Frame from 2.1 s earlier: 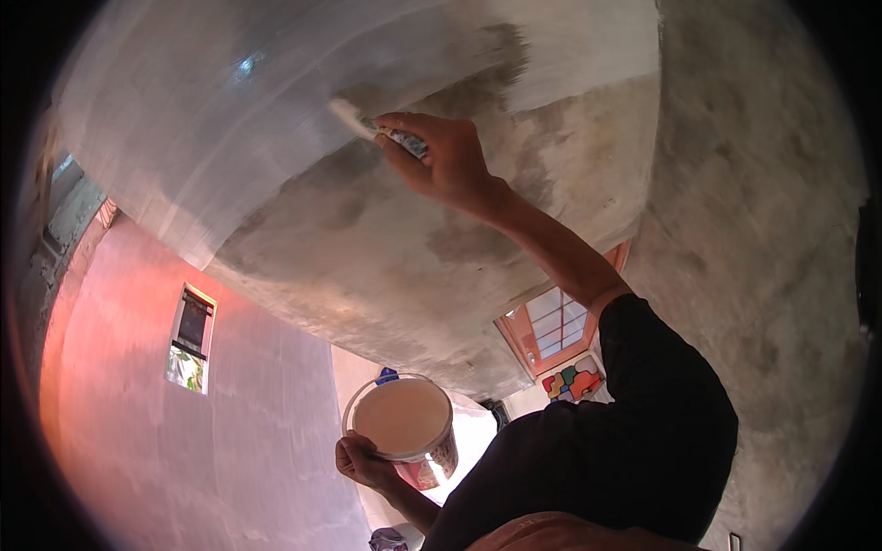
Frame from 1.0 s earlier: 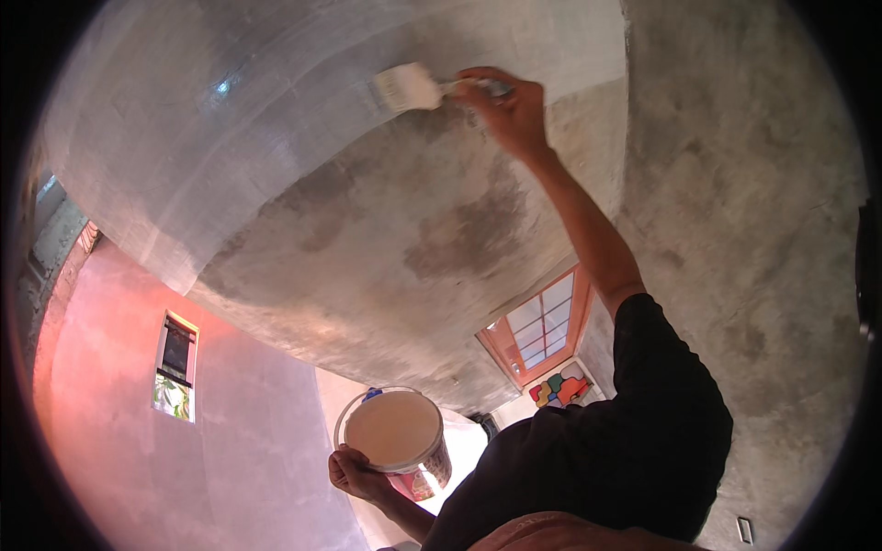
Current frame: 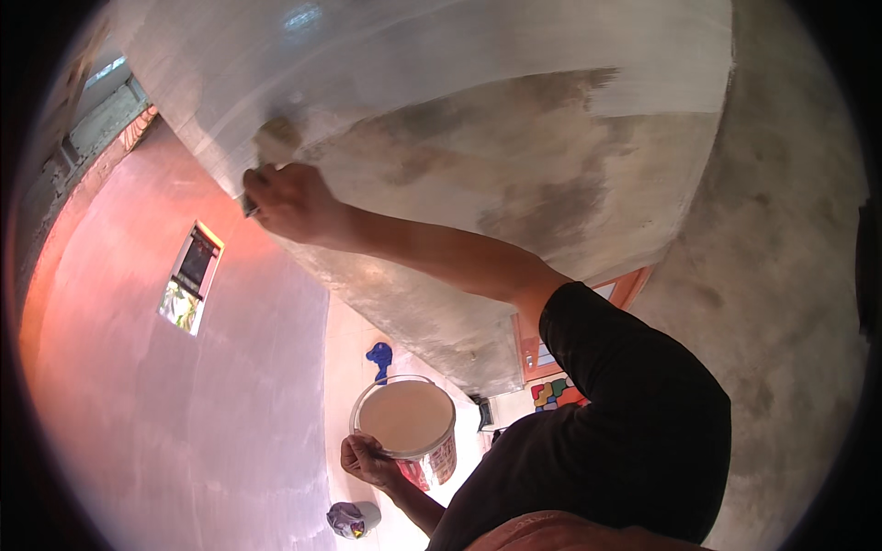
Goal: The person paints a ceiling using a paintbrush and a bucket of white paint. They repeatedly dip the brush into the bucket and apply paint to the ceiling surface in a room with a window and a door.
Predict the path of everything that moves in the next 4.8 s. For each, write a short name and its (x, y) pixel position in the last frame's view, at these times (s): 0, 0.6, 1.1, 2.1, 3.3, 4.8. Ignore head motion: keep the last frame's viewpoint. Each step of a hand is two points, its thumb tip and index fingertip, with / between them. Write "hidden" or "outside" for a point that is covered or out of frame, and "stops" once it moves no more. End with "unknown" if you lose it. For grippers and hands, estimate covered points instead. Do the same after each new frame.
paintbrush: (267, 161) (356, 96) (641, 143) (521, 356) (522, 317) (512, 333)
paint bucket: (408, 423) (407, 421) (441, 376) (503, 357) (497, 351) (490, 354)
left hand: (348, 437)/(368, 450) (345, 435)/(364, 449) (375, 371)/(386, 394) (441, 338)/(454, 362) (433, 338)/(448, 362) (424, 350)/(442, 368)
right hand: (256, 204)/(259, 192) (365, 100)/(364, 90) (682, 148)/(671, 138) (535, 360)/(518, 349) (542, 321)/(539, 306) (533, 336)/(523, 320)

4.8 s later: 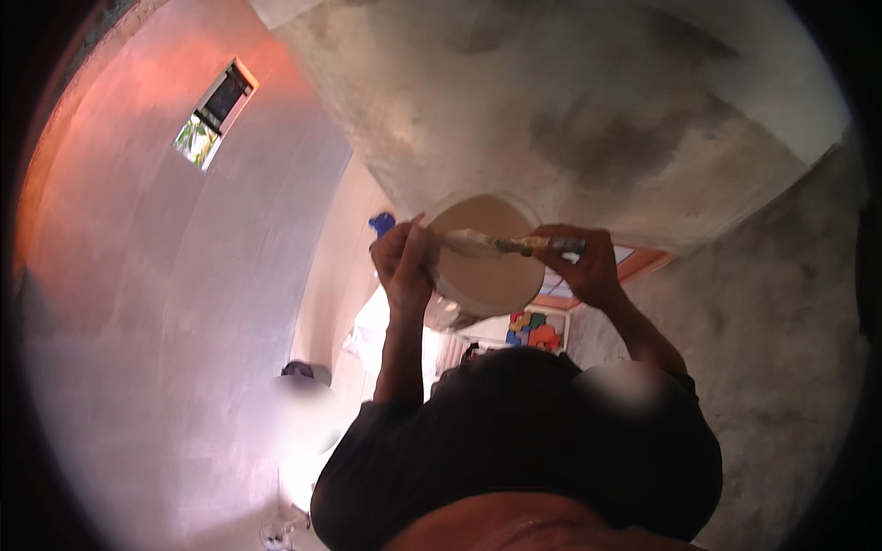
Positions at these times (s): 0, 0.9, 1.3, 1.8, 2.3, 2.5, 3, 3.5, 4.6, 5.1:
paintbrush: (513, 245) (502, 261) (520, 257) (528, 248) (525, 221) (537, 217) (519, 245) (526, 220) (490, 133) (322, 31)
paint bucket: (482, 256) (485, 254) (483, 289) (497, 245) (498, 247) (494, 243) (489, 241) (487, 245) (431, 253) (388, 287)
left hand: (416, 226)/(428, 252) (420, 220)/(429, 249) (422, 261)/(435, 284) (442, 217)/(452, 244) (447, 221)/(454, 248) (434, 226)/(446, 248) (422, 225)/(436, 245) (418, 228)/(434, 253) (369, 250)/(388, 266) (337, 296)/(355, 306)
right hand: (533, 257)/(529, 237) (524, 251)/(511, 248) (538, 278)/(531, 253) (546, 239)/(536, 234) (547, 235)/(540, 216) (558, 230)/(553, 212) (550, 236)/(538, 228) (546, 239)/(544, 219) (520, 143)/(510, 124) (336, 31)/(337, 24)

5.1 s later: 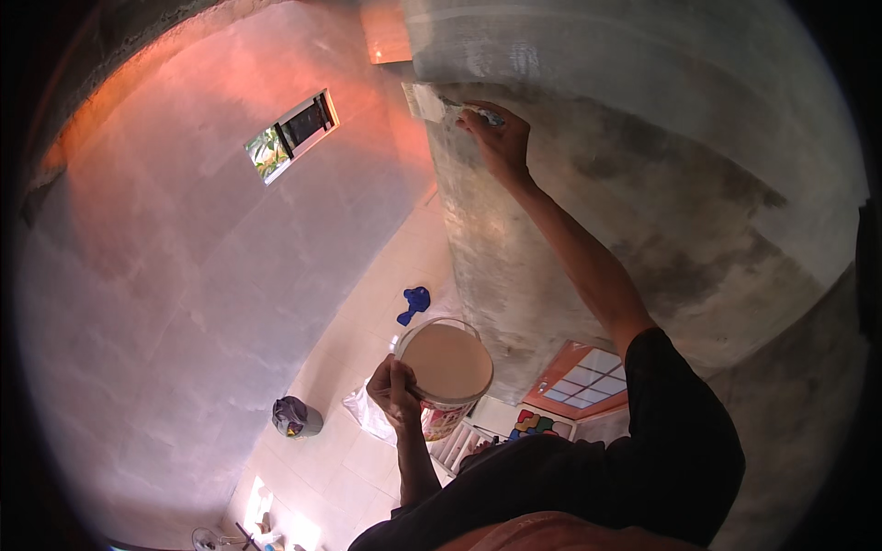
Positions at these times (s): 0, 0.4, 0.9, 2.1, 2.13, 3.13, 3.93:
paintbrush: (452, 107) (568, 121) (491, 113) (563, 127) (540, 117) (691, 182) (792, 238)
paint bucket: (445, 368) (448, 365) (455, 369) (467, 364) (461, 363) (478, 363) (494, 361)
left hand: (394, 362)/(408, 376) (394, 360)/(409, 376) (394, 361)/(408, 380) (403, 345)/(412, 369) (402, 344)/(410, 370) (417, 336)/(419, 363) (432, 328)/(435, 357)
right hand: (466, 113)/(466, 106) (591, 136)/(591, 127) (503, 122)/(505, 114) (538, 150)/(553, 133) (529, 149)/(542, 134) (677, 197)/(695, 188) (783, 247)/(792, 246)

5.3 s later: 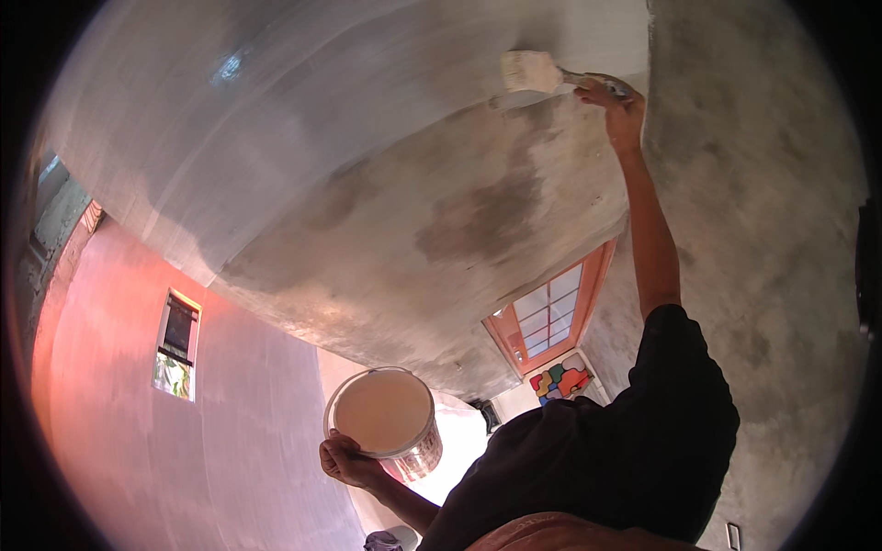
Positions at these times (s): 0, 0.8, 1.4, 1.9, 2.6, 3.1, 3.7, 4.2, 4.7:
paintbrush: (564, 76) (450, 336) (447, 378) (440, 375) (454, 365) (459, 345) (449, 366) (452, 353) (425, 363)
paint bucket: (384, 417) (413, 392) (424, 381) (427, 383) (436, 381) (432, 379) (421, 382) (413, 389) (406, 397)
left hand: (324, 441)/(346, 454) (350, 398)/(365, 417) (370, 378)/(384, 399) (365, 384)/(384, 400) (367, 381)/(383, 402) (368, 386)/(387, 400) (363, 392)/(385, 405) (355, 403)/(378, 412) (351, 412)/(372, 419)
right hand: (593, 82)/(590, 77) (484, 319)/(468, 306) (460, 376)/(447, 375) (455, 379)/(440, 370) (459, 355)/(456, 353) (487, 352)/(468, 340) (466, 356)/(457, 350) (473, 355)/(463, 341) (452, 364)/(440, 350)

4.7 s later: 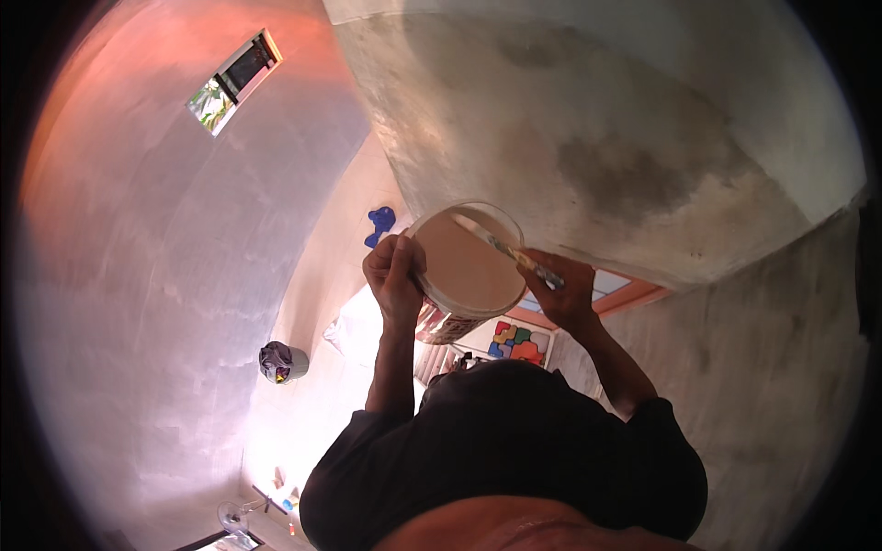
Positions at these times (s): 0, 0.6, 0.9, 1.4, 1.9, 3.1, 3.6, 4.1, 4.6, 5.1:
paintbrush: (504, 248) (402, 59) (376, 36) (432, 45) (469, 34) (480, 45) (759, 192) (563, 84) (787, 224) outside
paint bucket: (466, 264) (384, 289) (368, 299) (369, 300) (375, 290) (382, 284) (397, 272) (400, 271) (421, 272) (412, 285)
left hand: (401, 238)/(415, 260) (331, 289)/(348, 297) (313, 303)/(331, 315) (311, 305)/(333, 320) (313, 291)/(332, 309) (315, 276)/(327, 296) (323, 255)/(331, 282) (327, 248)/(337, 275) (356, 253)/(365, 278) (360, 272)/(375, 291)
right hand: (527, 270)/(528, 249) (423, 66)/(424, 58) (390, 40)/(394, 33) (445, 55)/(452, 45) (489, 47)/(494, 41) (491, 57)/(495, 50) (749, 193)/(758, 192) (570, 105)/(583, 91) (792, 244)/(791, 243) (618, 14)/(617, 8)

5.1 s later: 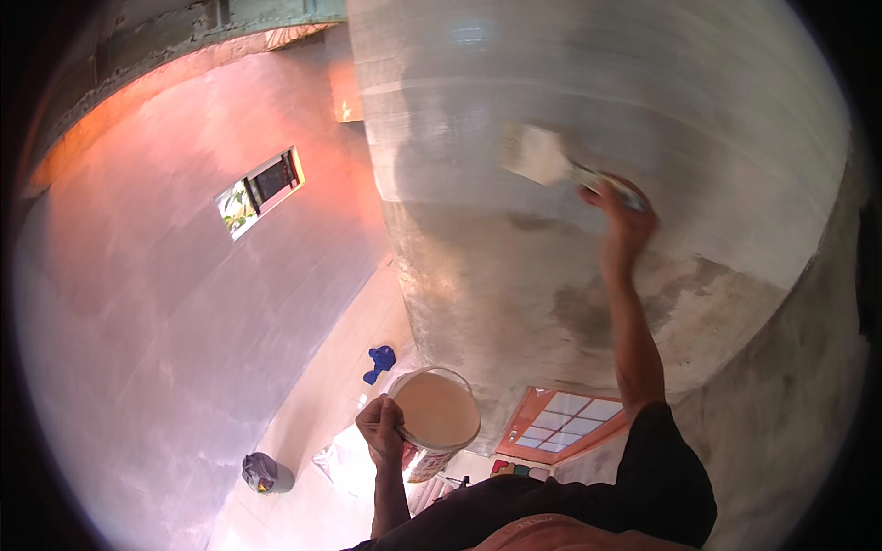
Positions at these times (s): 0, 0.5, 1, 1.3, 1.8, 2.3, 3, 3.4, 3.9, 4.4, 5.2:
paintbrush: (576, 169) (414, 99) (767, 198) (671, 122) (401, 77) (684, 113) (564, 80) (776, 185) (797, 255) (566, 345) (501, 404)
paint bucket: (434, 415) (421, 424) (432, 414) (430, 414) (430, 422) (430, 418) (430, 418) (447, 415) (451, 411) (458, 409) (502, 405)
left hand: (388, 400)/(400, 417) (375, 411)/(388, 428) (380, 401)/(393, 418) (390, 399)/(400, 417) (386, 408)/(397, 427) (380, 407)/(391, 422) (376, 401)/(384, 422) (392, 391)/(399, 413) (401, 390)/(409, 410) (405, 384)/(411, 406) (460, 373)/(461, 396)
right hand: (607, 184)/(607, 177) (428, 95)/(433, 94) (779, 219)/(776, 209) (708, 148)/(705, 139) (416, 67)/(420, 72) (701, 120)/(702, 120) (589, 80)/(589, 84) (804, 213)/(793, 197) (812, 291)/(807, 273) (588, 345)/(586, 337) (504, 412)/(502, 401)

